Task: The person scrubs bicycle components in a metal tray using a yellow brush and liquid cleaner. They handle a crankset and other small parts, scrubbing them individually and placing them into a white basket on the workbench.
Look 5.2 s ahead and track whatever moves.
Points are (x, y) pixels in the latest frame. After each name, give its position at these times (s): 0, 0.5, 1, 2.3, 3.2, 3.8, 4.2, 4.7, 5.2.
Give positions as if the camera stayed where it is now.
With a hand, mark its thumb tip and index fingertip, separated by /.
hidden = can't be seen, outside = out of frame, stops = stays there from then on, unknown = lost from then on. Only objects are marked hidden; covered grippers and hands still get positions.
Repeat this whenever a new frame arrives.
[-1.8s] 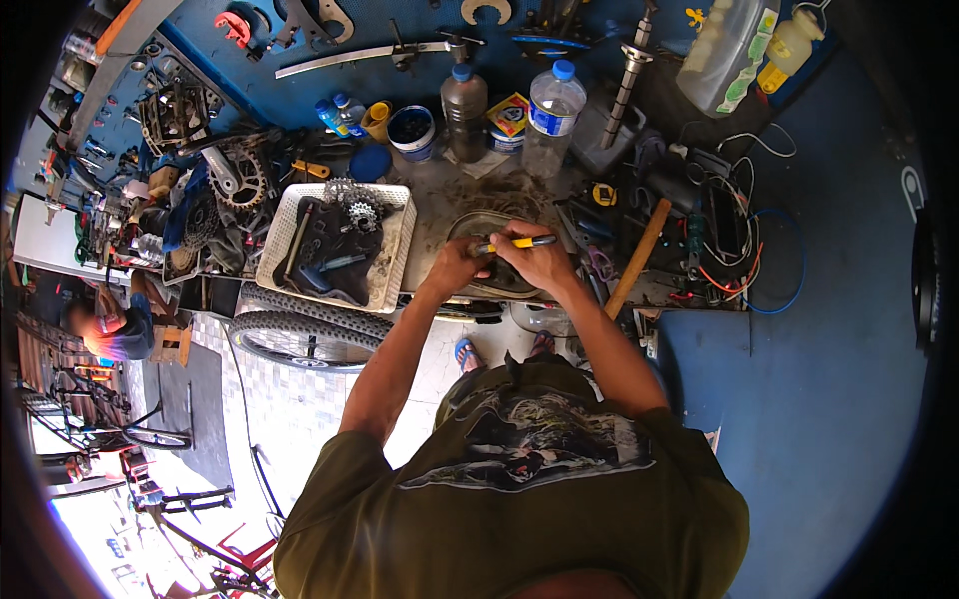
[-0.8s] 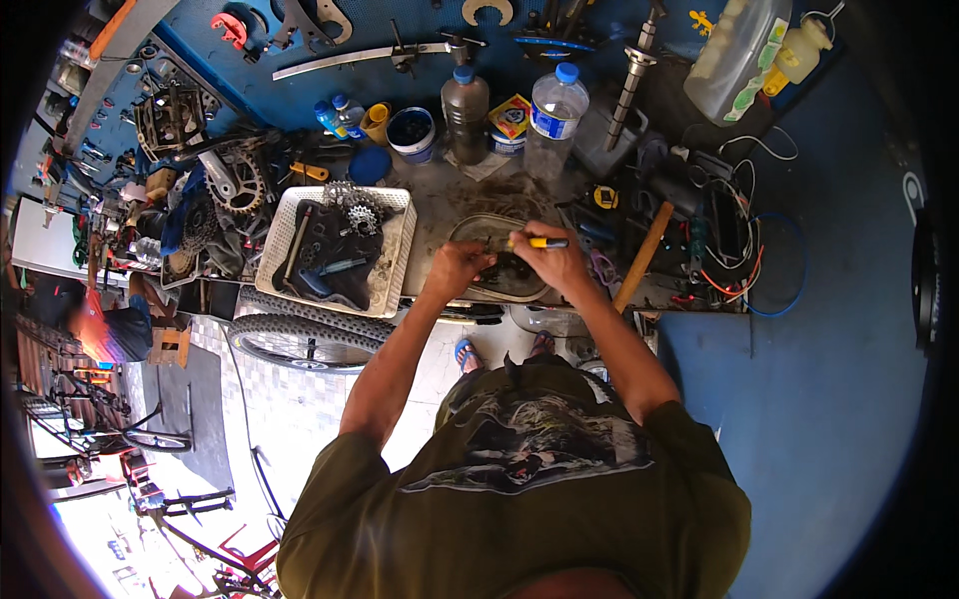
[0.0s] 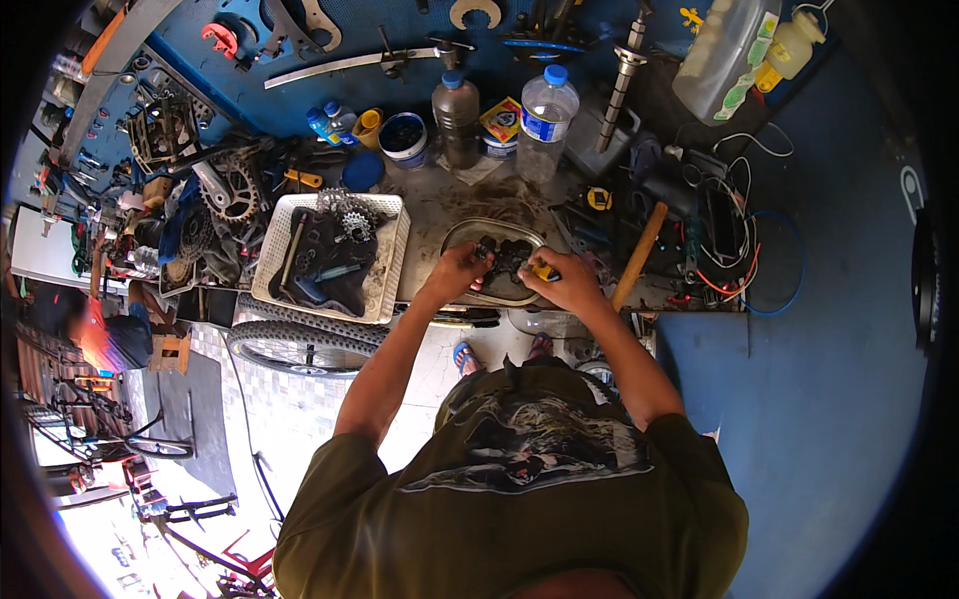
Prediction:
yellow-handled brush: (541, 271) (540, 241) (540, 239) (537, 240) (526, 254) (548, 245) (534, 272) (539, 237) (549, 258)
right hand: (524, 272)/(536, 263) (511, 238)/(523, 241) (512, 234)/(527, 243) (507, 232)/(525, 242) (501, 239)/(518, 250) (519, 232)/(524, 248) (520, 265)/(527, 259) (506, 232)/(520, 243) (529, 252)/(545, 257)

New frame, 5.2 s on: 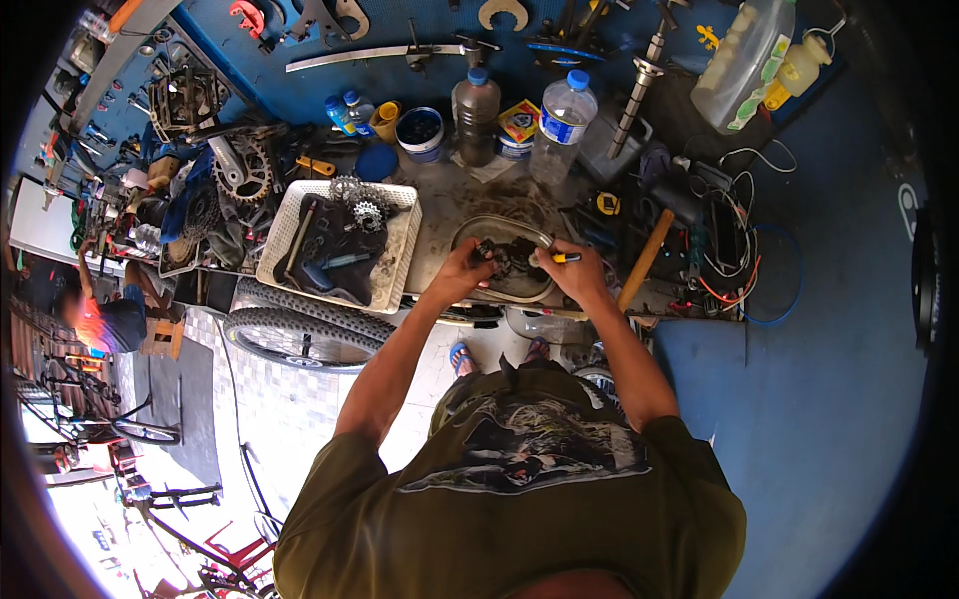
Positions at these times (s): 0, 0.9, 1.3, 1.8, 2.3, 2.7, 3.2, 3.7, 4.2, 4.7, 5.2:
yellow-handled brush: (556, 258) (534, 246) (542, 244) (535, 286) (542, 245) (541, 255) (561, 258) (608, 275) (613, 264) (552, 271) (534, 270)
small dark bicycle sprocket: (485, 255) (489, 257) (494, 257) (485, 252) (488, 253) (490, 251) (492, 254) (520, 207) (517, 229) (363, 251) (395, 211)
left hand: (493, 258)/(492, 251) (494, 267)/(482, 271) (497, 264)/(485, 263) (495, 264)/(485, 257) (485, 263)/(489, 260) (488, 257)/(491, 261) (489, 259)/(490, 256) (531, 240)/(521, 221) (533, 255)/(526, 238) (372, 271)/(362, 263) (399, 216)/(389, 195)
right hand: (537, 251)/(551, 257) (506, 238)/(520, 245) (512, 237)/(526, 245) (520, 287)/(530, 275) (513, 243)/(515, 242) (514, 243)/(517, 243) (540, 250)/(544, 254) (588, 266)/(590, 264) (590, 258)/(590, 257) (540, 273)/(545, 261) (525, 263)/(539, 252)

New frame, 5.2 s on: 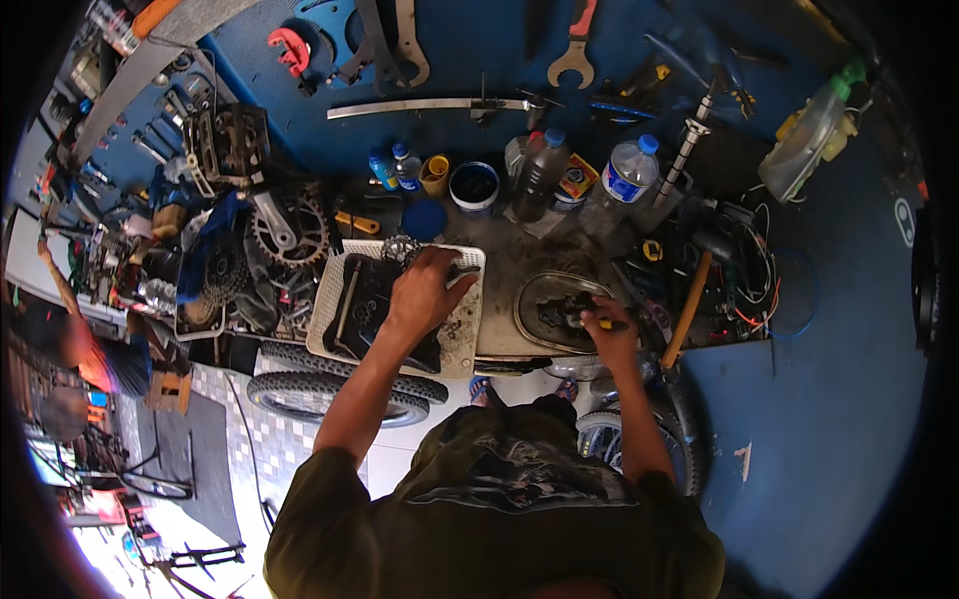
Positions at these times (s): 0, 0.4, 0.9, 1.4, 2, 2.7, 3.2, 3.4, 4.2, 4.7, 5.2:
small dark bicycle sprocket: (450, 271) (420, 268) (420, 268) hidden hidden hidden hidden hidden hidden hidden hidden
dark grey plastic jug: (659, 202) (659, 202) (659, 202) (651, 193) (706, 186) (657, 326) (623, 351) (615, 352) (629, 353) (637, 350) (644, 345)
small black jug cap: hidden hidden hidden hidden hidden (619, 294) (592, 307) (581, 308) (500, 278) (505, 285) (509, 285)
left hand: (468, 280)/(455, 258) (548, 204)/(512, 152) (522, 234)/(488, 190) (516, 291)/(495, 259) (543, 296)/(533, 267) (601, 311)/(617, 271) (596, 323)/(601, 294) (591, 319)/(587, 299) (509, 289)/(502, 273) (514, 298)/(508, 277) (516, 299)/(509, 275)
right hand: (585, 314)/(596, 302) (623, 327)/(630, 326) (667, 245)/(676, 236) (665, 180)/(677, 184) (725, 194)/(732, 201) (675, 313)/(686, 302) (639, 333)/(650, 323) (631, 332)/(643, 322) (620, 324)/(630, 315) (617, 319)/(625, 308) (618, 314)/(625, 299)

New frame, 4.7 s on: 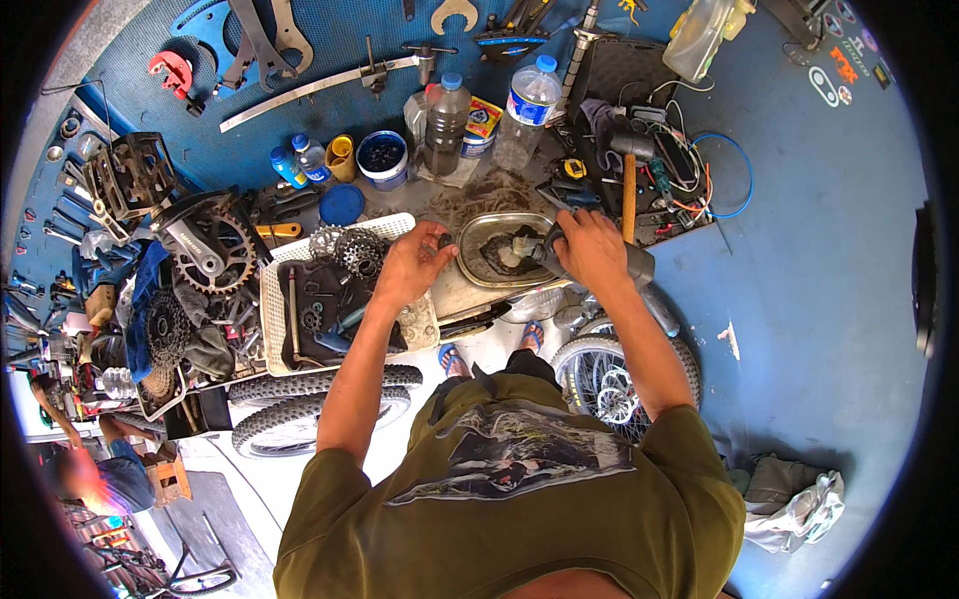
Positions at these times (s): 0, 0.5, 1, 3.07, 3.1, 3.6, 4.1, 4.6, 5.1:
dark grey plastic jug: (596, 259) (602, 252) (568, 257) (587, 219) (587, 220) (602, 162) (561, 130) (566, 126) hidden
small black jug cap: (444, 240) (447, 239) (462, 225) (525, 223) (525, 223) (584, 118) hidden hidden hidden
left hand: (456, 250)/(444, 232) (458, 250)/(444, 230) (475, 235)/(461, 218) (539, 235)/(514, 211) (538, 239)/(512, 216) (543, 242)/(516, 189) (489, 310)/(469, 291) (324, 338)/(306, 335) (292, 359)/(276, 347)
right hand: (564, 240)/(569, 226) (564, 235)/(566, 218) (572, 224)/(577, 209) (584, 203)/(578, 187) (582, 204)/(577, 188) (615, 139)/(616, 125) (553, 110)/(574, 95) (503, 243)/(501, 215) (438, 292)/(440, 253)

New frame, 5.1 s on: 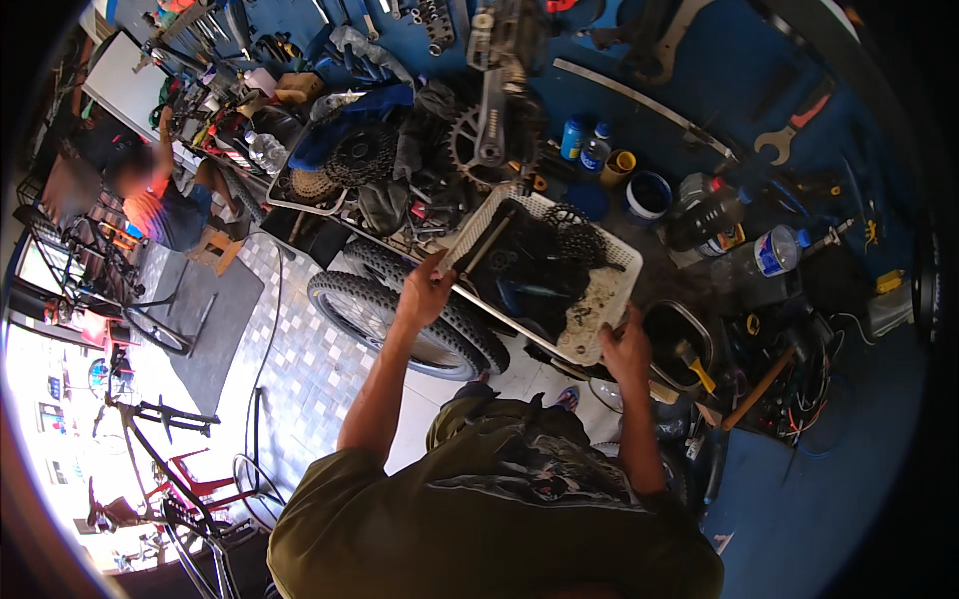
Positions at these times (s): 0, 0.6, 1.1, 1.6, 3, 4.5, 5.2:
white plastic basket of parts: (542, 273) (577, 294) stops
dirty grey rag: (384, 207) (384, 207) (388, 207) (375, 165) (402, 178) (389, 154) (378, 181)
left hand: (451, 273)/(445, 252) (487, 331)/(489, 297) (392, 224)/(375, 196) (371, 159)/(367, 154) (434, 235)/(453, 190) (396, 134)/(403, 126) (413, 237)/(428, 214)
right hand: (604, 328)/(627, 302) (662, 356)/(676, 337) (620, 345)/(641, 324) (546, 327)/(556, 305) (548, 324)/(552, 310) (541, 326)/(546, 318) (558, 338)/(558, 333)

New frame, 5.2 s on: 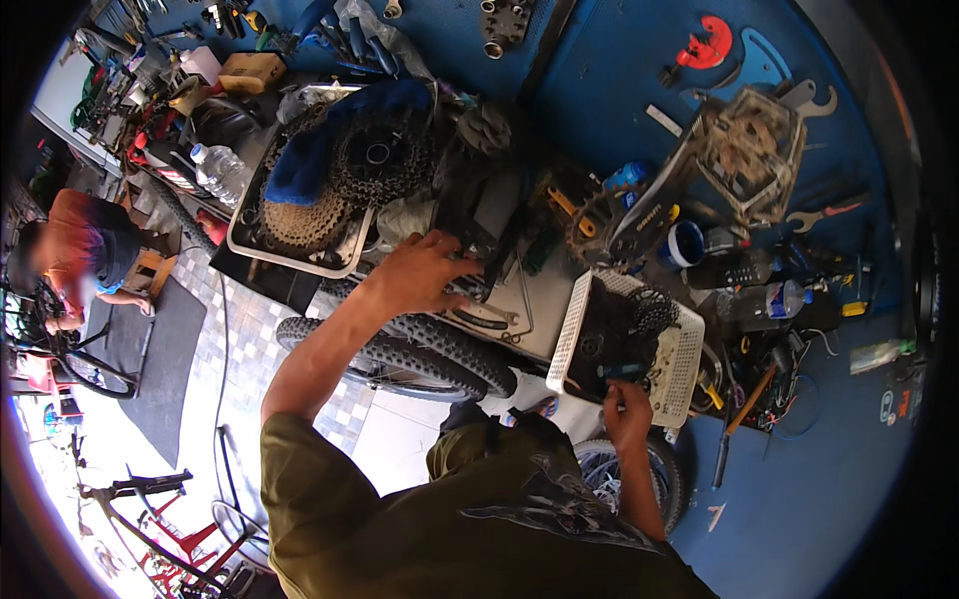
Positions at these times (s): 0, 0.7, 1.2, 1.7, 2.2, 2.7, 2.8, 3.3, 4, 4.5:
bicycle wheel with knobby tire: (393, 364) (393, 364) (393, 364) (393, 364) (393, 364) (381, 361) (381, 361) (375, 374) (334, 404) (256, 370)
bicycle wheel with knobby tire: (435, 340) (435, 340) (435, 340) (435, 340) (435, 340) (435, 340) (435, 340) (414, 329) (403, 375) (320, 355)
left hand: (460, 300)/(477, 269) (555, 187)/(565, 165) (418, 142)/(398, 100) (259, 246)/(234, 215) (233, 271)/(219, 244) (321, 346)/(317, 310) (345, 356)/(346, 314) (357, 376)/(359, 351) (277, 422)/(291, 404) (226, 384)/(238, 369)
right hand: (614, 389)/(612, 384) (612, 390)/(611, 384) (610, 386)/(609, 380) (605, 381)/(604, 374) (618, 392)/(624, 380) (435, 412)/(440, 396) (434, 408)/(440, 388) (418, 352)/(432, 309) (412, 404)/(412, 371) (318, 375)/(315, 341)

